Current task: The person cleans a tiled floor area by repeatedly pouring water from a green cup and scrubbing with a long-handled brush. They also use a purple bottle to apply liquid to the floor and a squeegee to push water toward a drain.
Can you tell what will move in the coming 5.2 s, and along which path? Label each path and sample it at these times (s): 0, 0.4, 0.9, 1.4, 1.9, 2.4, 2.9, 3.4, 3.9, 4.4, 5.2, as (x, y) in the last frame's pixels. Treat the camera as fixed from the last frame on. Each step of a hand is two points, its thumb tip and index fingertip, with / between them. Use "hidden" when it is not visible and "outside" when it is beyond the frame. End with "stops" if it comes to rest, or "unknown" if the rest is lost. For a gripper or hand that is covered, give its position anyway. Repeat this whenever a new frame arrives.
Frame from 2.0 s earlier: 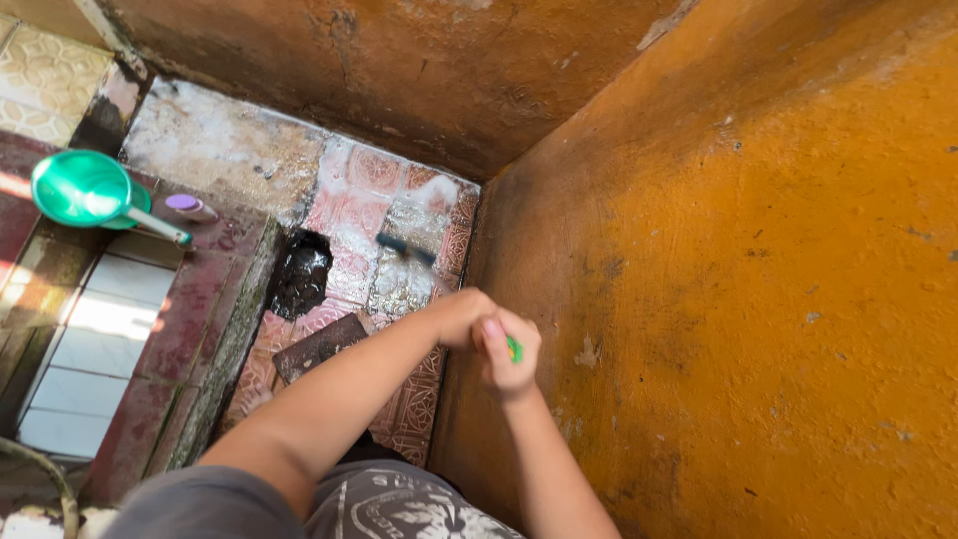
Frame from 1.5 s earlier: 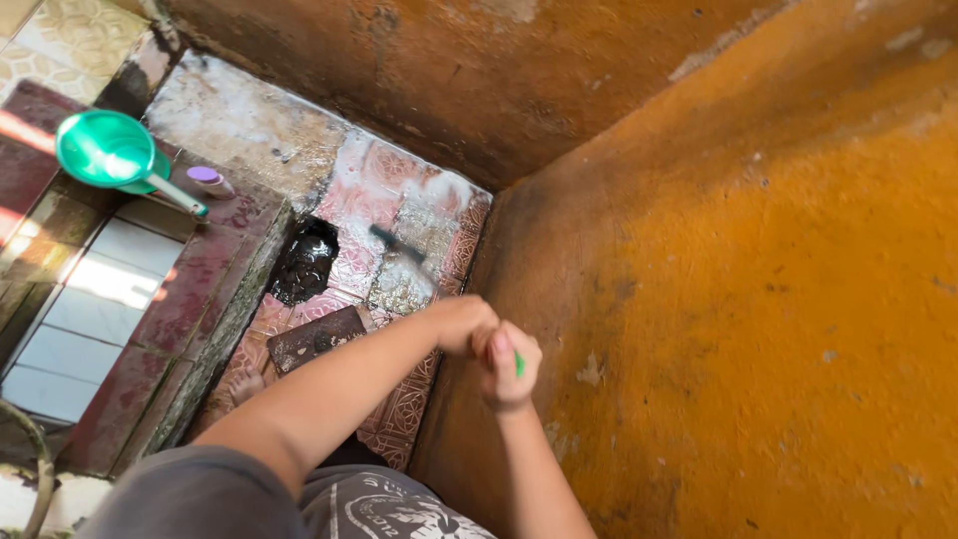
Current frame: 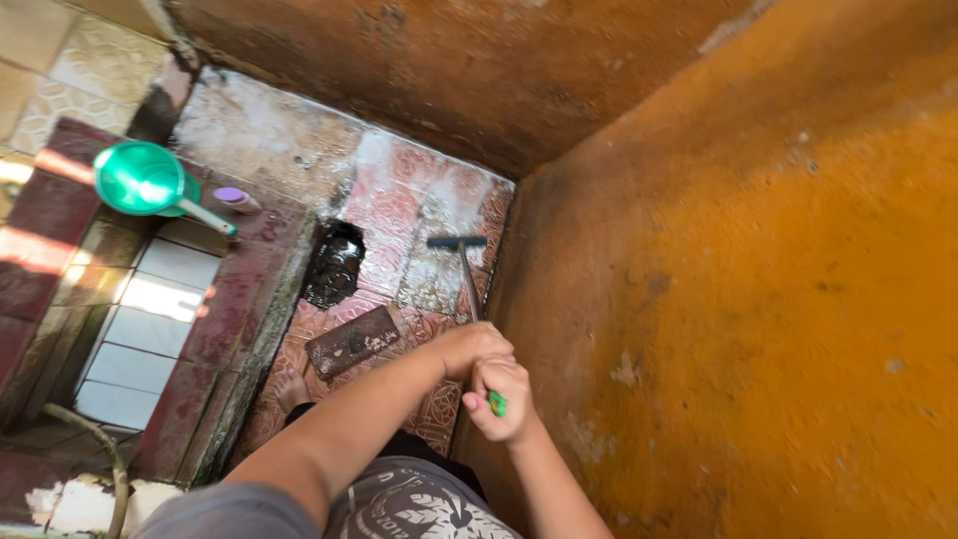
long-handled floor brush with yellow grip: (472, 292) (507, 282) (527, 261) (528, 258) (539, 255) (552, 256) (504, 263) (487, 244) (388, 255) (239, 287) (185, 267)
left hand: (500, 371)/(494, 362) (524, 356)/(529, 348) (553, 324)/(557, 317) (530, 330)/(534, 318) (538, 311)/(532, 308) (572, 305)/(576, 298) (498, 327)/(492, 323) (511, 307)/(517, 295) (362, 250)/(362, 231) (191, 291)/(193, 287) (122, 275)/(129, 269)
right hand: (468, 395)/(490, 399) (535, 337)/(534, 357) (572, 304)/(561, 327) (551, 327)/(539, 329) (528, 305)/(527, 320) (605, 278)/(591, 300) (476, 327)/(475, 337) (511, 283)/(500, 296) (291, 253)/(292, 245) (222, 242)/(239, 224) (213, 208)/(225, 221)

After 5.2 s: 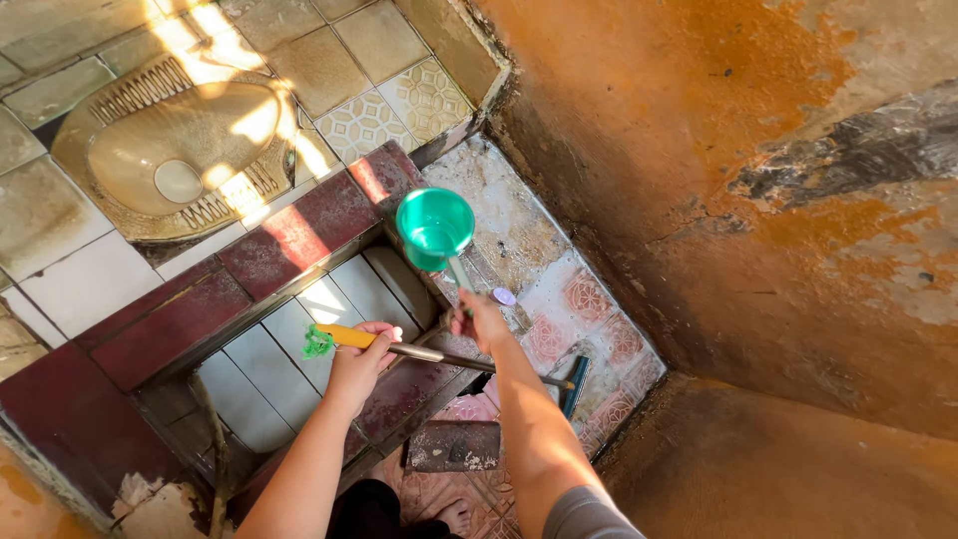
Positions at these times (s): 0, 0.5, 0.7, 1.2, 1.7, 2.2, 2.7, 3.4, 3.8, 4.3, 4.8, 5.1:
long-handled floor brush with yellow grip: (442, 356) (414, 346) (413, 348) (420, 349) (407, 356) (415, 359) (450, 320) (401, 228) (380, 224) (369, 244) (375, 254) (386, 237)
green plastic water dipper cup: (436, 228) (489, 171) (515, 141) (418, 180) (373, 280) (374, 274) (486, 174) (536, 120) (495, 194) (380, 292) (376, 322) (374, 307)
left hand: (387, 334)/(390, 327) (378, 324)/(375, 324) (379, 324)/(376, 324) (380, 323)/(374, 321) (372, 335)/(370, 331) (375, 338)/(371, 338) (431, 309)/(434, 306) (355, 225)/(343, 227) (330, 237)/(309, 235) (315, 270)/(288, 269) (322, 288)/(300, 293) (327, 265)/(301, 264)
right hand: (464, 290)/(462, 304) (471, 214)/(481, 218) (498, 209)/(508, 194) (454, 242)/(462, 236) (403, 318)/(407, 311) (423, 294)/(409, 299) (487, 207)/(486, 221) (543, 210)/(551, 178) (526, 236)/(526, 239) (405, 361)/(412, 333) (385, 346)/(392, 340) (427, 348)/(414, 359)

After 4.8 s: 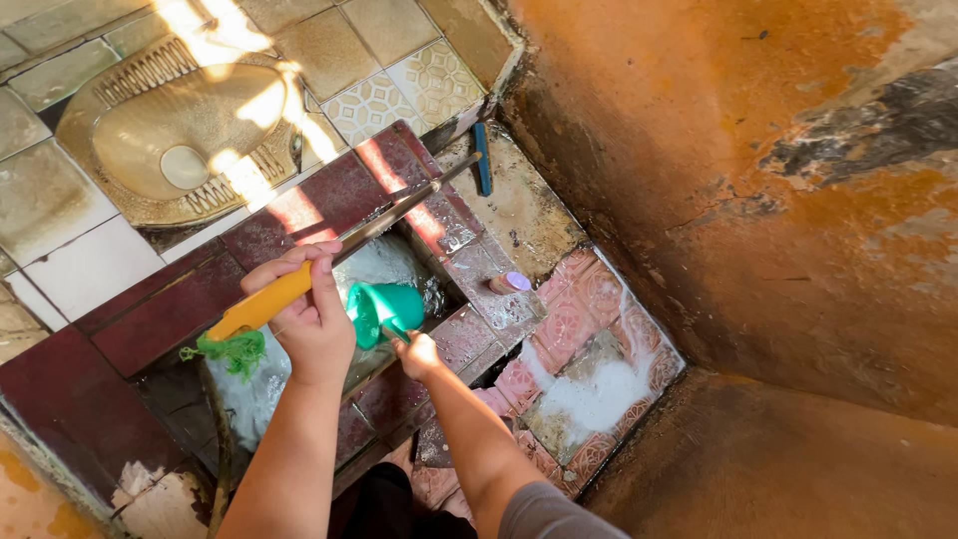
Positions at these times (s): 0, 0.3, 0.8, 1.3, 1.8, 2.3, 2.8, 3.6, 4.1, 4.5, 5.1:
long-handled floor brush with yellow grip: (382, 223) (393, 203) (434, 149) (424, 131) (406, 164) (410, 260) (387, 289) (417, 272) (617, 301) (887, 377) outside
green plastic water dipper cup: (385, 311) (382, 292) (520, 206) (627, 149) (589, 136) (435, 302) (402, 277) (391, 306) (585, 321) (770, 390) (869, 507)
left hand: (324, 260)/(299, 264) (328, 233)/(299, 231) (401, 160)/(374, 137) (407, 151)/(411, 124) (372, 199)/(357, 182) (377, 311)/(368, 300) (341, 350)/(327, 343) (369, 323)/(357, 319) (617, 323)/(625, 302) (887, 394)/(925, 391) outside
right hand: (394, 336)/(401, 331) (438, 336)/(424, 348) (551, 237)/(535, 248) (593, 183)/(603, 184) (566, 206)/(579, 194) (468, 325)/(473, 311) (416, 339)/(423, 302) (448, 360)/(443, 363) (646, 407)/(640, 418) (824, 395)/(824, 398) outside

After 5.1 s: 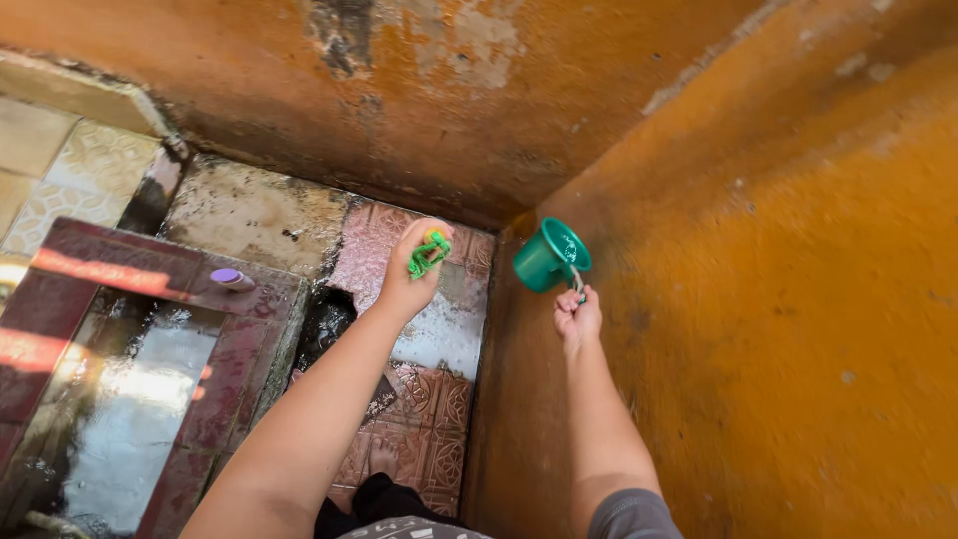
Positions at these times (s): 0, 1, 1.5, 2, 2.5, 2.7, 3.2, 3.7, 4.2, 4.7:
long-handled floor brush with yellow grip: (433, 243) (406, 302) (410, 280) (330, 248) (181, 251) (97, 257) outside outside outside outside
green plastic water dipper cup: (549, 255) (518, 424) (536, 399) (517, 285) (408, 242) (351, 232) (193, 219) (151, 258) (150, 258) (98, 255)
left hand: (436, 257)/(446, 233) (388, 326)/(418, 303) (402, 302)/(419, 273) (334, 270)/(344, 248) (199, 266)/(195, 244) (116, 271)/(104, 247) outside outside outside outside
right hand: (588, 282)/(581, 285) (557, 406)/(548, 407) (518, 386)/(525, 399) (485, 325)/(500, 322) (426, 272)/(432, 267) (391, 256)/(385, 265) (253, 261)/(253, 261) (200, 289)/(194, 292) (214, 292)/(222, 296) (13, 285)/outside

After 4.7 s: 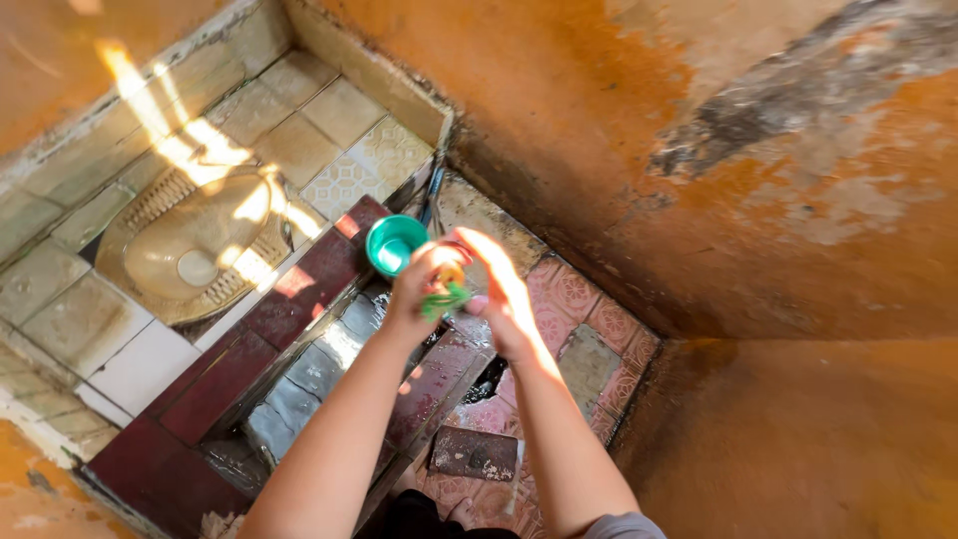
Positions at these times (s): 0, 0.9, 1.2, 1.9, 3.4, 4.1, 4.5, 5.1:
long-handled floor brush with yellow grip: (442, 247) (537, 274) (606, 354) (725, 389) (694, 423) (707, 444) (730, 444) (685, 457)
left hand: (450, 282)/(458, 266) (560, 317)/(562, 308) (645, 417)/(647, 411) (720, 428)/(712, 425) (758, 479)/(748, 470) (759, 504)/(737, 493) (763, 500)/(752, 489) (715, 528)/(709, 519)
right hand: (471, 303)/(467, 257) (620, 328)/(610, 345) (727, 442)/(710, 450) (800, 467)/(783, 456) (885, 481)/(856, 484) (851, 506)/(822, 512) (893, 535)/(861, 527) outside

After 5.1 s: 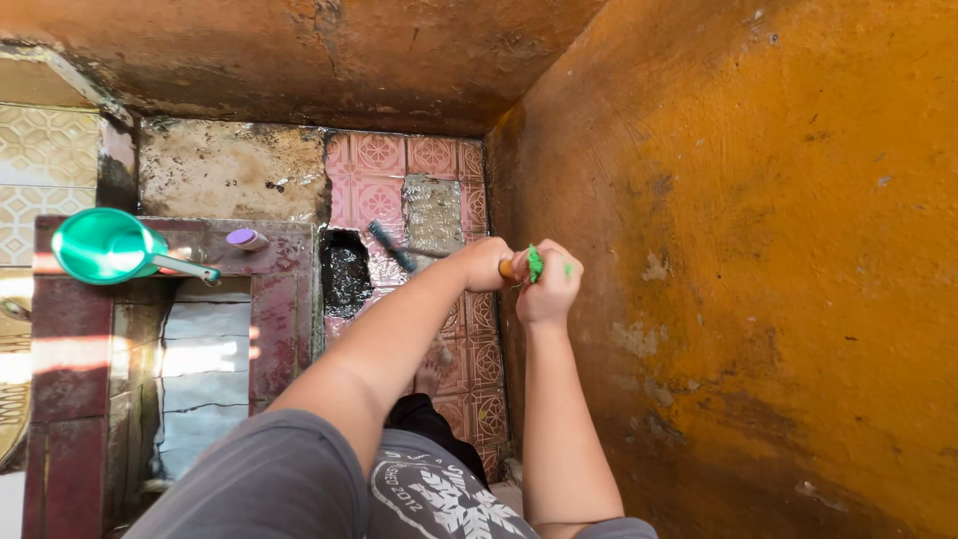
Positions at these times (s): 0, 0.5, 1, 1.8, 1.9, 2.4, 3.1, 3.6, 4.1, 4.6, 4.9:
long-handled floor brush with yellow grip: (439, 255) (401, 185) (350, 232) (278, 193) (309, 212) (445, 169) (410, 256) (475, 259) (369, 258) (360, 205) (367, 233)
left hand: (508, 284)/(503, 279) (454, 224)/(451, 220) (437, 229)/(432, 233) (358, 197)/(358, 194) (395, 199)/(395, 201) (499, 197)/(497, 194) (501, 263)/(495, 259) (516, 278)/(519, 275) (465, 264)/(460, 259) (415, 198)/(426, 194) (411, 235)/(417, 225)
right hand: (546, 247)/(532, 269) (460, 217)/(445, 219) (438, 201)/(427, 222) (327, 185)/(319, 199) (353, 164)/(354, 179) (499, 160)/(488, 188) (520, 217)/(510, 242) (486, 250)/(490, 269) (481, 235)/(470, 250) (361, 194)/(370, 213) (374, 193)/(381, 219)

